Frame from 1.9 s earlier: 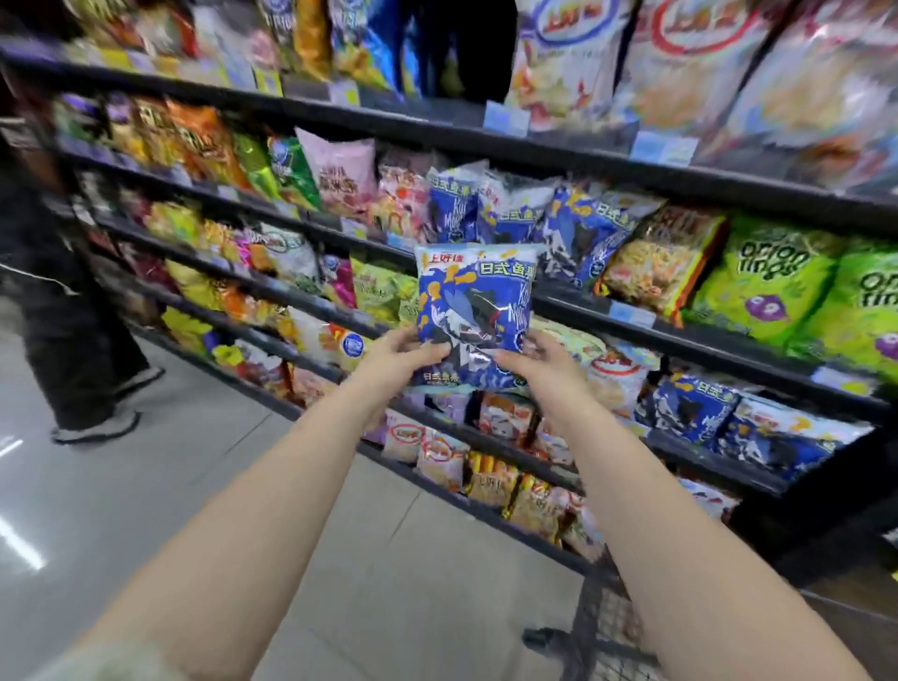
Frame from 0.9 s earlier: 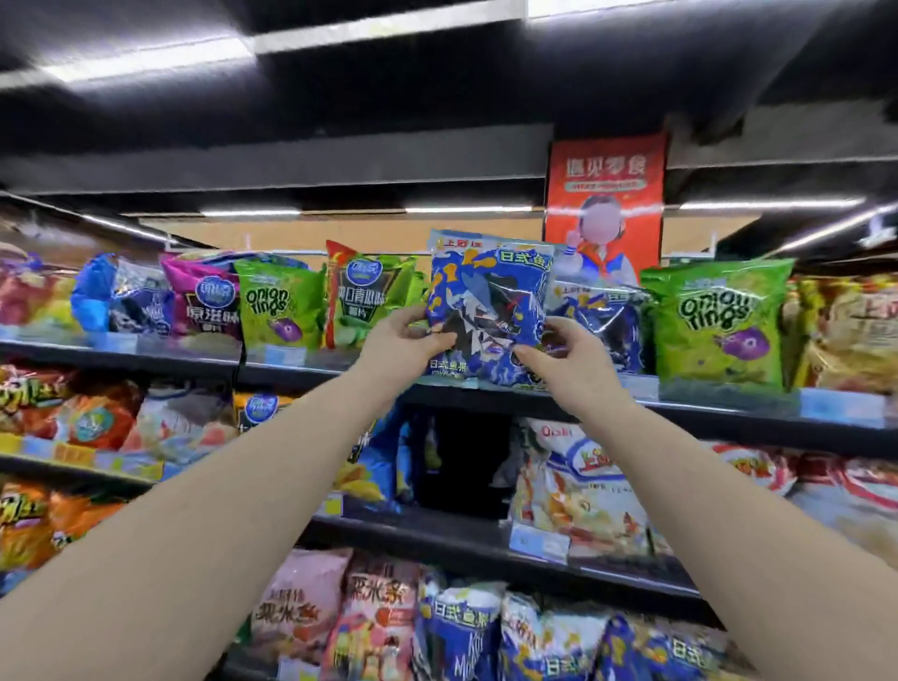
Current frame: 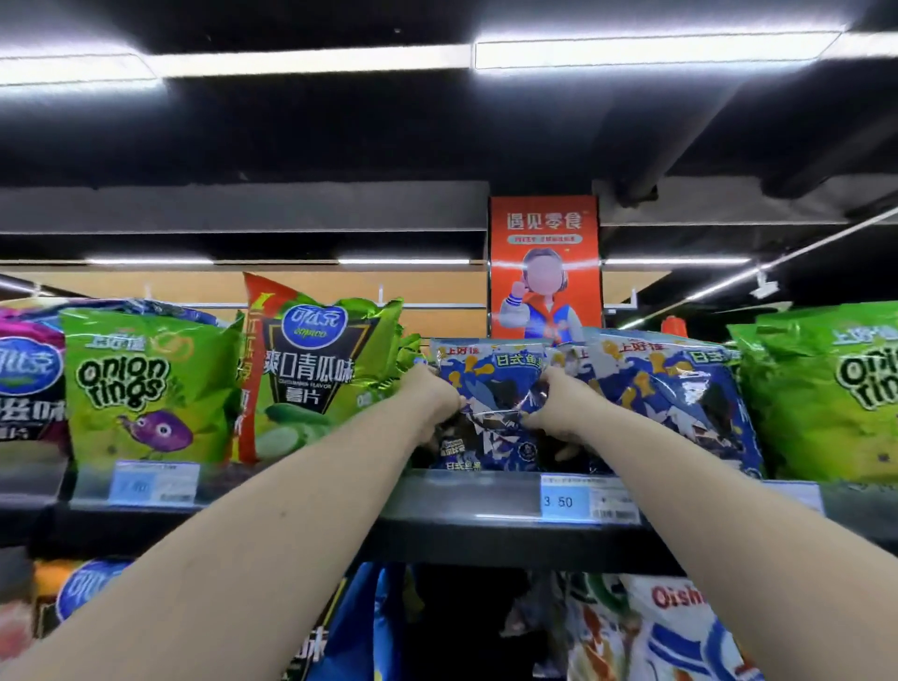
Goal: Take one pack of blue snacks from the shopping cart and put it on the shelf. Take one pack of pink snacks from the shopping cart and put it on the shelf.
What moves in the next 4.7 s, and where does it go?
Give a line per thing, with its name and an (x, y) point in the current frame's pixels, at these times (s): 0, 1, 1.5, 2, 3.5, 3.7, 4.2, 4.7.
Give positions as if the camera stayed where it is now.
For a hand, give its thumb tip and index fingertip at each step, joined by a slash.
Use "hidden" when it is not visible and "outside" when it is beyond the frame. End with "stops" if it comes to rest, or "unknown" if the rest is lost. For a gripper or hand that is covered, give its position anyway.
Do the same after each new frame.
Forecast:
blue fish snack bag: (490, 403) (515, 399) stops
left hand: (462, 400)/(441, 381) (509, 402)/(510, 366) (654, 610)/(635, 530) unknown
right hand: (524, 421)/(537, 384) (565, 399)/(566, 352) (844, 639)/(804, 545) unknown

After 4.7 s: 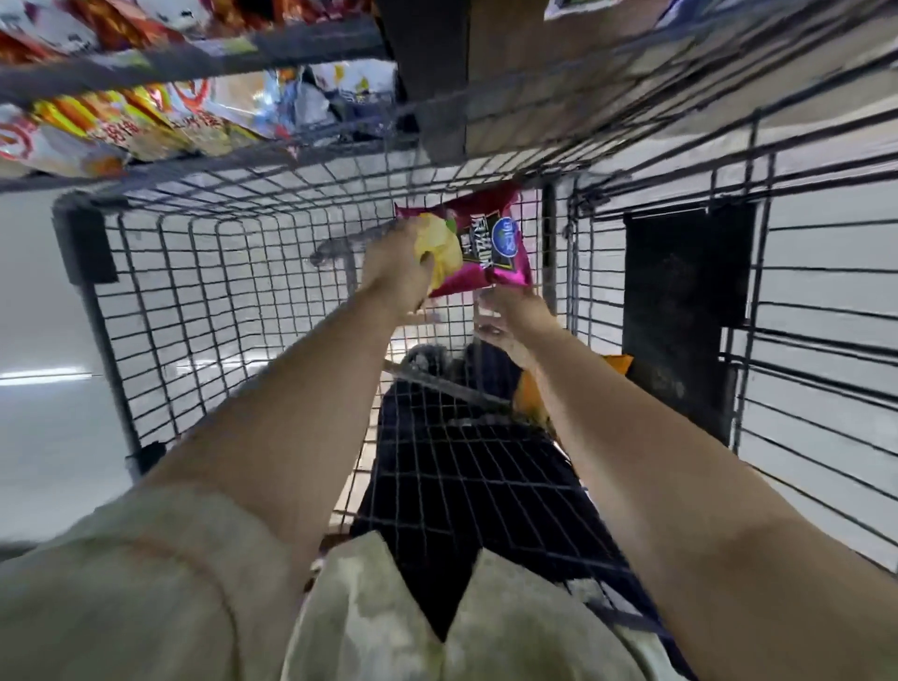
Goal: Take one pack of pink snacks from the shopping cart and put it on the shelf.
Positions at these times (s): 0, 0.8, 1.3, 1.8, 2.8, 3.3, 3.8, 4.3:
pink potato chip bag: (469, 244) (468, 313) (390, 334) (165, 432) outside hidden hidden hidden
left hand: (430, 254)/(421, 222) (456, 318)/(423, 294) (314, 364)/(311, 366) (69, 573)/(109, 539) unknown
right hand: (474, 297)/(479, 297) (458, 334)/(482, 324) (381, 421)/(416, 362) (184, 567)/(141, 495) unknown

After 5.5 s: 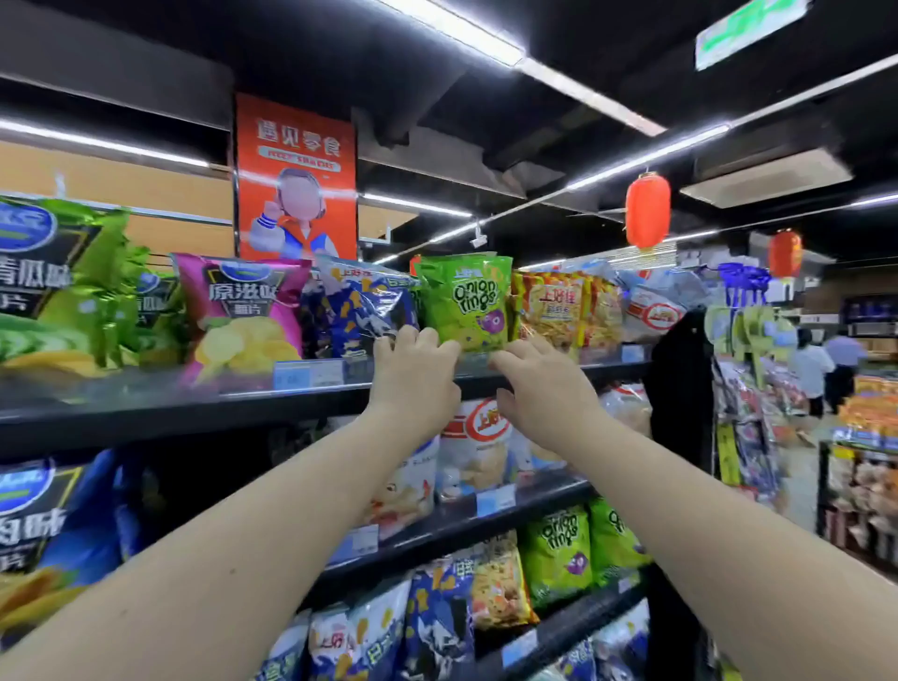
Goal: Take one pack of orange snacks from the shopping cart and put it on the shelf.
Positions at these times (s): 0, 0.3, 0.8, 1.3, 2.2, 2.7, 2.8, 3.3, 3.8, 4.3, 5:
left hand: (449, 378)/(448, 354) (734, 494)/(719, 465) outside outside outside outside outside outside outside outside outside
right hand: (500, 386)/(494, 363) (818, 519)/(786, 482) outside outside outside outside outside outside outside outside outside

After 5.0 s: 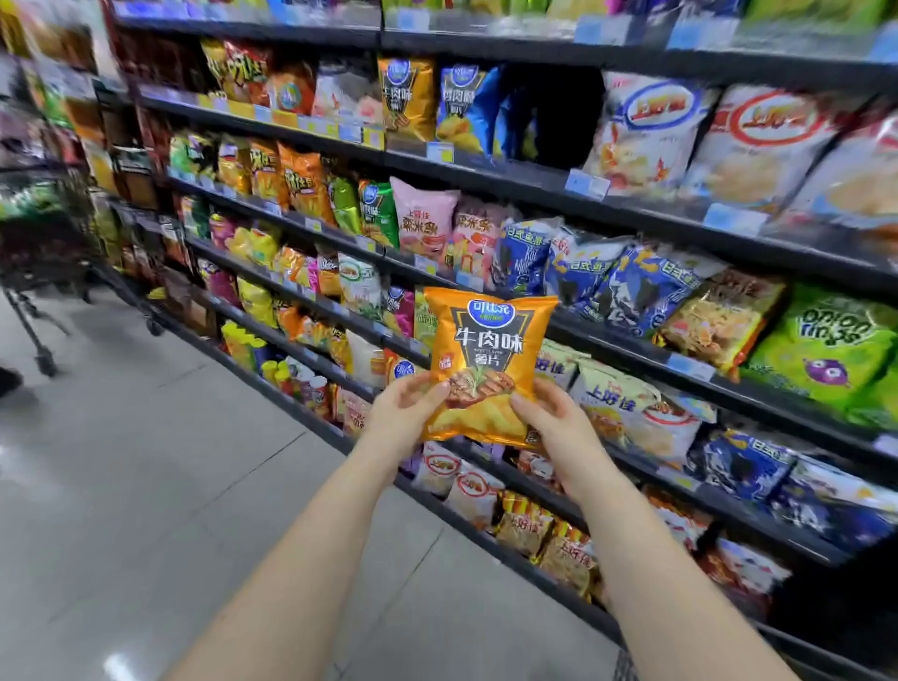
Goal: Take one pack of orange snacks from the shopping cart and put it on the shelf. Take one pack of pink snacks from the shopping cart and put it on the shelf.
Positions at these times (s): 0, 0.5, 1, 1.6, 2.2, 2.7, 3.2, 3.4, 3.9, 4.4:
orange potato chip bag: (485, 366) (511, 169) (522, 102) (528, 106) (549, 113) (537, 99) (493, 73) stops
left hand: (448, 377)/(437, 376) (482, 179)/(476, 186) (523, 132)/(510, 124) (537, 130)/(522, 110) (553, 126)/(542, 114) (548, 133)/(548, 131) (519, 118)/(534, 100) (513, 73)/(524, 56) outside outside
right hand: (510, 397)/(524, 380) (538, 189)/(547, 184) (555, 114)/(559, 122) (541, 147)/(569, 136) (566, 147)/(588, 147) (550, 145)/(556, 143) (544, 127)/(551, 100) (539, 97)/(540, 75) outside outside

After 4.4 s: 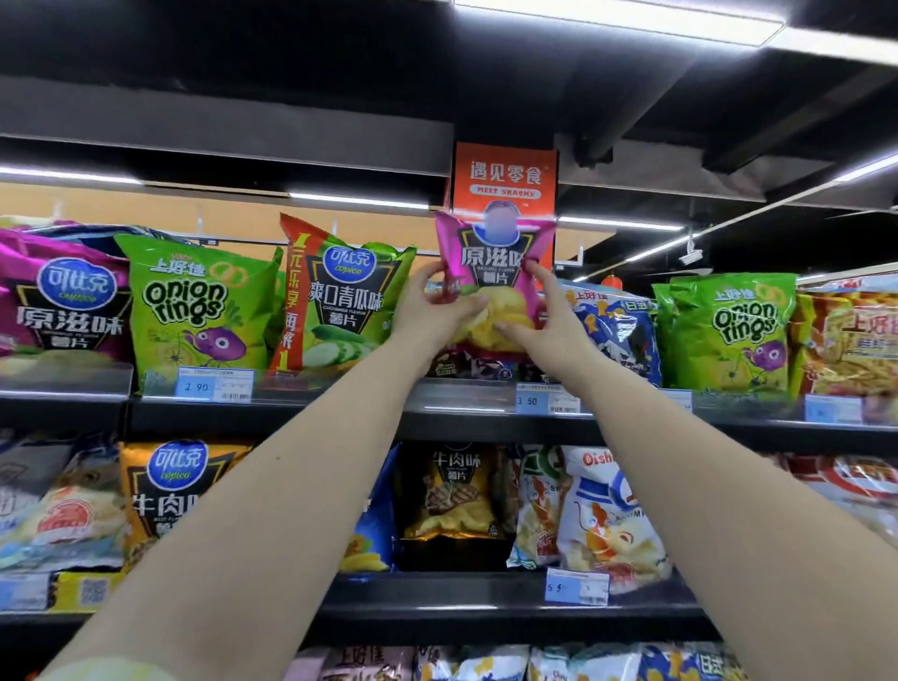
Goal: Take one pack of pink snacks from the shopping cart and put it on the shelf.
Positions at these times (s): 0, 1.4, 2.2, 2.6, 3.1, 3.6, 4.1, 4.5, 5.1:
pink potato chip bag: (492, 284) (492, 537) (468, 498) (461, 498) (459, 496) (466, 508) stops
blue chicken flavor chip bag: (373, 527) (373, 527) (373, 527) (373, 527) (373, 527) (373, 527) (325, 504) (325, 492) (325, 492)
left hand: (488, 298)/(450, 266) (487, 565)/(451, 521) (444, 530)/(425, 480) (434, 489)/(404, 464) (438, 505)/(408, 471) (393, 543)/(397, 507) (313, 486)/(279, 461) (292, 481)/(269, 457) (312, 331)/(289, 304)
right hand: (497, 322)/(526, 262) (516, 580)/(527, 506) (478, 512)/(511, 453) (466, 500)/(501, 475) (471, 506)/(498, 469) (437, 525)/(445, 485) (347, 486)/(380, 449) (359, 492)/(391, 457) (357, 334)/(395, 291)

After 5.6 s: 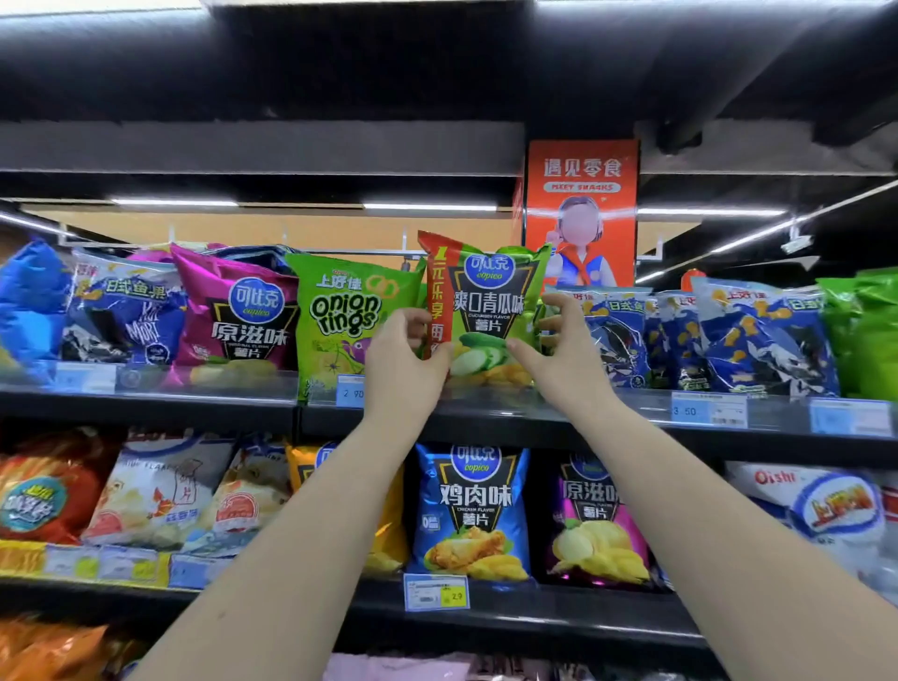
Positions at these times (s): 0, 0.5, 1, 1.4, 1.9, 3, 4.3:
blue fish snack bag: (612, 340) (621, 339) (680, 328) stops
blue fish snack bag: (765, 340) (765, 340) (769, 335) (757, 333) (732, 337) (699, 338) (737, 338)
left hand: (453, 342)/(432, 320) (608, 342)/(606, 308) (781, 347)/(719, 322) (777, 333)/(694, 315) (757, 362)/(706, 337) (709, 370)/(677, 342) (719, 359)/(669, 329)
right hand: (506, 337)/(540, 295) (646, 352)/(659, 315) (800, 370)/(800, 331) (793, 361)/(794, 314) (760, 309)/(767, 313) (762, 275)/(766, 277) (755, 368)/(790, 311)

